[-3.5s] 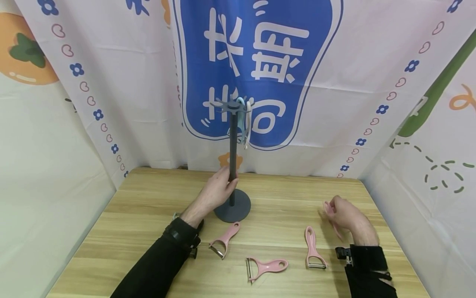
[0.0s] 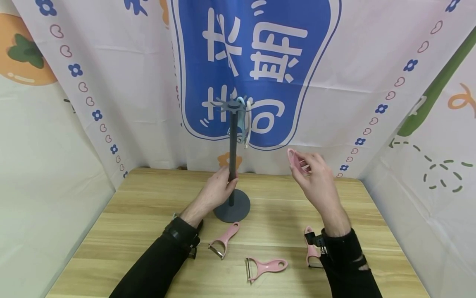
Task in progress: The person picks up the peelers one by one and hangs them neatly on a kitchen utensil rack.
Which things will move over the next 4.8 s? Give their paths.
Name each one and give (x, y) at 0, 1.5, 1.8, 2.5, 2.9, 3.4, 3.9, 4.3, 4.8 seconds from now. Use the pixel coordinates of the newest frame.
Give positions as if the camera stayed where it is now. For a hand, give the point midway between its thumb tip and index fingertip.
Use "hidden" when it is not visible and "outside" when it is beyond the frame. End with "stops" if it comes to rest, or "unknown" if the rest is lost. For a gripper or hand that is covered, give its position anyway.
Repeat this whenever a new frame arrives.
pink peeler: (295, 162) (283, 136) (281, 132) (269, 123) (260, 120) (253, 120) (249, 126) (246, 129) (246, 129)
right hand: (287, 160) (274, 134) (272, 130) (260, 121) (251, 119) (245, 119) (242, 123) (245, 126) (256, 137)

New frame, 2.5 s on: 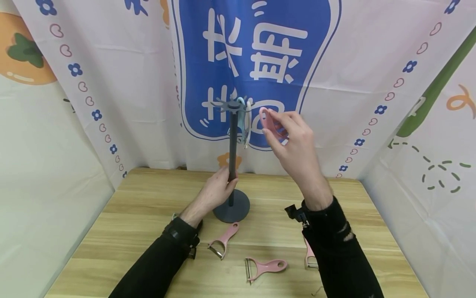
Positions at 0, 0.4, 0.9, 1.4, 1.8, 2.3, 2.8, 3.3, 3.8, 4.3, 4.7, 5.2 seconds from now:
pink peeler: (269, 123) (260, 120) (253, 120) (249, 126) (245, 129) stops
right hand: (260, 122) (251, 120) (245, 119) (242, 124) (245, 127) (256, 137) (270, 147) (280, 159) (289, 171) (294, 184) (295, 195) (296, 215)

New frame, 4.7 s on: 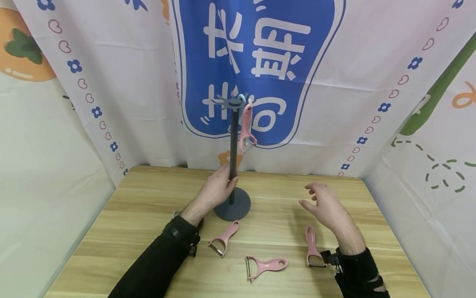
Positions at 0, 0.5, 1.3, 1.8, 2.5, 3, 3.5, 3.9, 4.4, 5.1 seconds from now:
pink peeler: (312, 248) (312, 248) (312, 248) (305, 240) (291, 228) (290, 227) (288, 225) (285, 223) (284, 222) (282, 215)
right hand: (296, 194) (297, 213) (300, 228) (288, 222) (267, 214) (267, 215) (274, 216) (276, 221) (278, 222) (274, 214)

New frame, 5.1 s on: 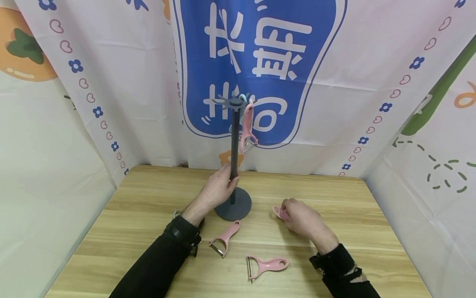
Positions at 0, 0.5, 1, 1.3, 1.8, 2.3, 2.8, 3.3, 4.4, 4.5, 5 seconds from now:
pink peeler: (283, 215) (280, 204) (277, 195) (277, 188) (273, 178) (267, 167) (260, 156) (253, 141) (244, 126) (244, 126) (236, 129)
right hand: (275, 214) (274, 204) (272, 196) (271, 189) (269, 178) (262, 168) (255, 157) (249, 144) (239, 127) (238, 128) (237, 131)

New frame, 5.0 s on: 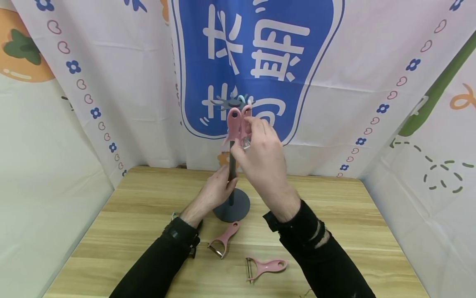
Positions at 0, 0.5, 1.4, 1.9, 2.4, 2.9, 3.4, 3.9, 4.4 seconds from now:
pink peeler: (246, 124) (246, 124) (246, 124) (246, 124) (246, 124) (246, 124) (247, 127) (272, 124) (307, 127)
pink peeler: (234, 130) (233, 133) (233, 133) (233, 133) (233, 133) (233, 133) (233, 132) (264, 130) (303, 131)
dark gray utensil rack: (232, 161) (233, 162) (232, 162) (232, 162) (232, 162) (232, 161) (233, 162) (254, 159) (282, 161)
left hand: (230, 178) (230, 177) (229, 175) (212, 169) (200, 169) (197, 171) (198, 171) (201, 172) (202, 174)
right hand: (236, 132) (241, 139) (252, 152) (245, 157) (232, 162) (222, 168) (222, 169) (244, 168) (269, 171)

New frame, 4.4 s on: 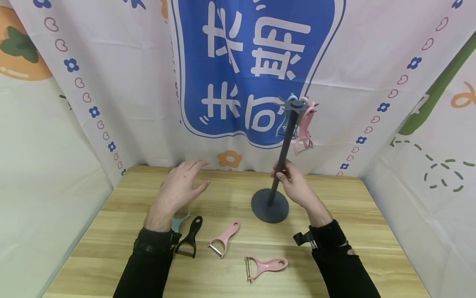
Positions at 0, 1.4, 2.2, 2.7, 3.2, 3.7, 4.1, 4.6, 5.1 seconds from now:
pink peeler: (308, 126) (322, 128) stops
pink peeler: (303, 130) (318, 136) stops
pink peeler: (266, 266) (266, 266) (266, 266) (266, 266) (270, 268) (269, 267) (267, 257) (263, 241) (262, 222)
dark gray utensil rack: (282, 160) (295, 164) stops
left hand: (202, 173) (233, 192) (259, 238) (263, 257) (262, 262) (255, 261) (254, 253) (253, 239) (252, 223)
right hand: (269, 170) (282, 174) stops

